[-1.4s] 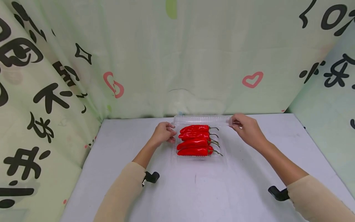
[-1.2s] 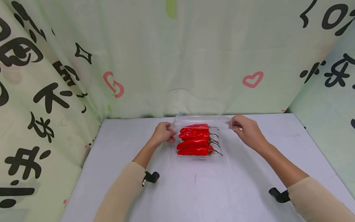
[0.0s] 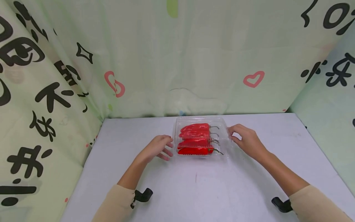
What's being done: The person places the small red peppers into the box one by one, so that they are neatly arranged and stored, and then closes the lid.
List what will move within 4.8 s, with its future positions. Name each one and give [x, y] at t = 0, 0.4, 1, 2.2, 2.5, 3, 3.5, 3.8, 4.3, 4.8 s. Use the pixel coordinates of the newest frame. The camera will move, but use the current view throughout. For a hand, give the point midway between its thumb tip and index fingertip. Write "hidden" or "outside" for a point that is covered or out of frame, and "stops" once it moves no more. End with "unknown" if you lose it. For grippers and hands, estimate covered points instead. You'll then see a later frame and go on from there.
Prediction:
left hand: [178, 139] [179, 146] [180, 152] [179, 156] stops
right hand: [233, 136] [234, 142] [233, 145] [231, 157] stops

